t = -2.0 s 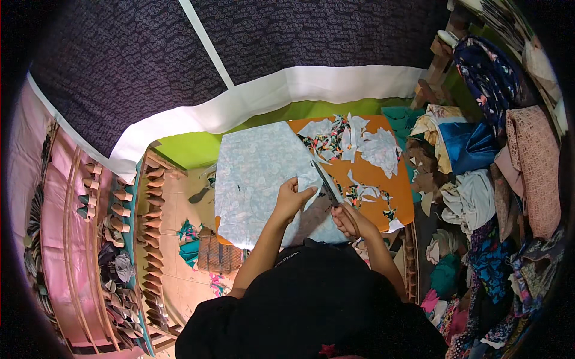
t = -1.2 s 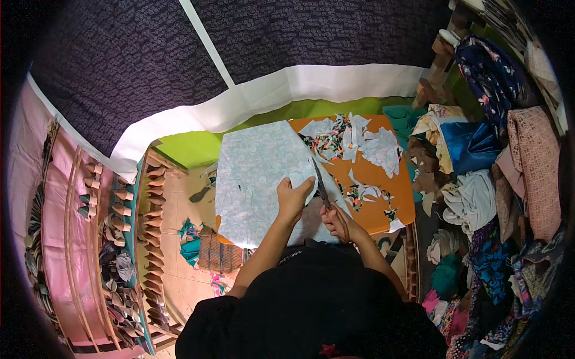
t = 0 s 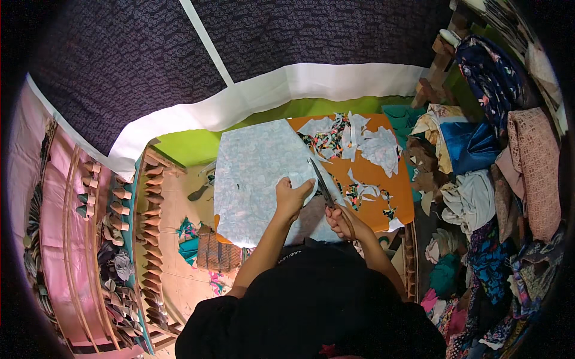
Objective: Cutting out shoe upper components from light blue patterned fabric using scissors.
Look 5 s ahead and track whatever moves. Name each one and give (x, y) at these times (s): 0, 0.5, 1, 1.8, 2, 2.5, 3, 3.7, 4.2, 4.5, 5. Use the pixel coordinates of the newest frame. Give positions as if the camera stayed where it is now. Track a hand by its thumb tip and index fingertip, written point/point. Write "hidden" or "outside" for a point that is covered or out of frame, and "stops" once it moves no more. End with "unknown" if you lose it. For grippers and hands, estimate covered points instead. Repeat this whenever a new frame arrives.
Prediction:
left hand: (313, 181)/(308, 178) (310, 181)/(295, 170) (315, 182)/(300, 169) (314, 184)/(301, 168) (316, 187)/(304, 168) (313, 188)/(296, 167) (312, 190)/(297, 169) (309, 177)/(301, 180) stops

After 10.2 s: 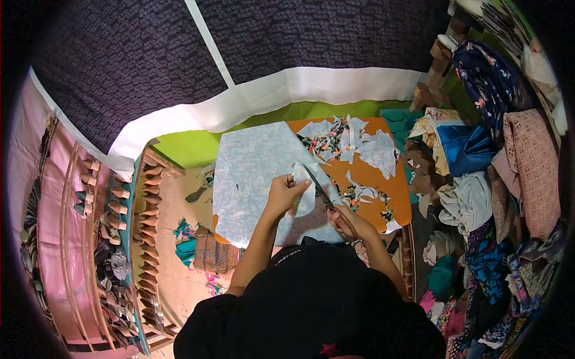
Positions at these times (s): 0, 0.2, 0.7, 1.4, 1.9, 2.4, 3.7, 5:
small light blue fabric piece: (304, 189) (305, 190) (304, 189) (303, 192) (303, 193) (304, 194) (304, 195) (299, 200)

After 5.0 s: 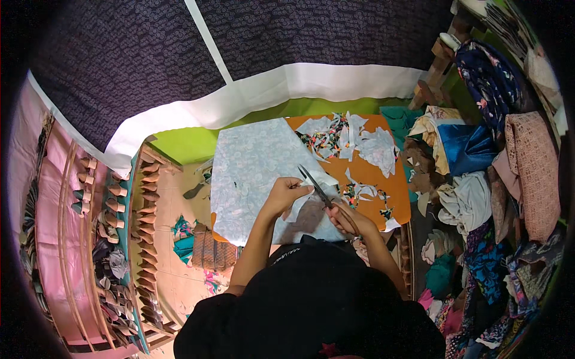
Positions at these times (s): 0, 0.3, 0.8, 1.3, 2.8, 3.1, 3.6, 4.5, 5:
large metal scissors: (326, 200) (328, 202) (328, 204) (327, 204) (326, 201) (337, 189) (337, 173) (344, 181) (321, 204)
small light blue fabric piece: (298, 199) (296, 200) (294, 203) (294, 205) (291, 201) (292, 199) (314, 207) (304, 180) (290, 169)
left hand: (311, 188)/(305, 195) (309, 189)/(300, 197) (310, 194)/(299, 201) (312, 196)/(304, 203) (305, 189)/(304, 197) (307, 184)/(306, 189) (318, 204)/(314, 195) (303, 175)/(301, 177) (300, 170)/(292, 168)
right hand: (331, 209)/(332, 218) (331, 208)/(334, 221) (330, 211)/(334, 221) (337, 206)/(330, 221) (331, 207)/(332, 219) (341, 195)/(334, 205) (323, 197)/(332, 194) (333, 192)/(333, 198) (327, 214)/(321, 221)

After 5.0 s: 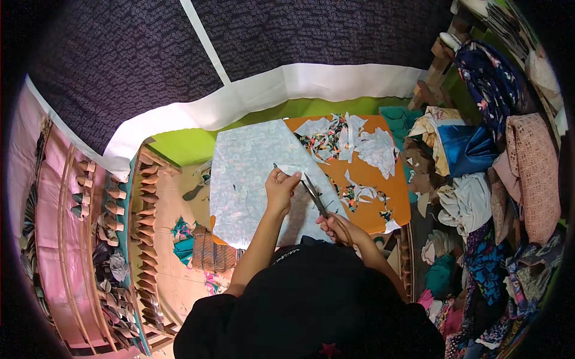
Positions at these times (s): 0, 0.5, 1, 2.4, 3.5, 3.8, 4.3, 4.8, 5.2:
left hand: (299, 173)/(291, 171) (305, 177)/(292, 169) (305, 178)/(292, 167) (304, 182)/(289, 166) (303, 185)/(288, 161) (307, 188)/(294, 162) (306, 187)/(294, 165) (305, 186)/(297, 167) (300, 172)/(296, 169)
right hand: (327, 217)/(320, 224) (325, 203)/(315, 213) (324, 204)/(316, 214) (325, 205)/(323, 216) (328, 205)/(325, 218) (327, 205)/(326, 218) (329, 205)/(327, 218) (327, 208)/(327, 219) (322, 207)/(325, 213)

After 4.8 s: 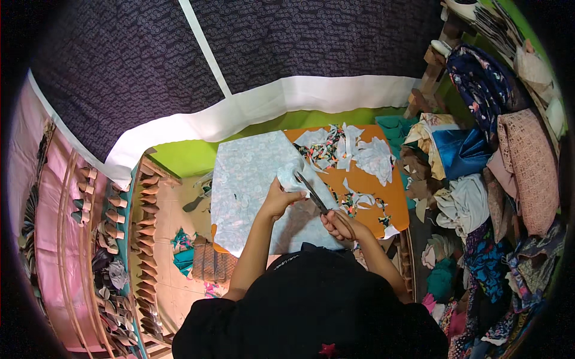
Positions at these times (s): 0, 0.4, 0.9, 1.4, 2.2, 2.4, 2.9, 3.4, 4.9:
large metal scissors: (321, 206) (321, 203) (319, 204) (318, 205) (318, 206) (318, 206) (313, 208) (308, 209) (314, 206)
left hand: (305, 192)/(297, 174) (300, 179)/(296, 176) (297, 177)/(295, 174) (301, 183)/(295, 176) (299, 180)/(293, 174) (298, 182)/(292, 179) (299, 185)/(296, 181) (296, 189)/(291, 187) (301, 191)/(298, 186)
right hand: (326, 213)/(327, 224) (321, 213)/(325, 218) (325, 211)/(320, 222) (326, 208)/(318, 221) (317, 218)/(322, 223) (316, 221)/(320, 220) (317, 214)/(311, 224) (312, 216)/(306, 224) (320, 212)/(315, 222)

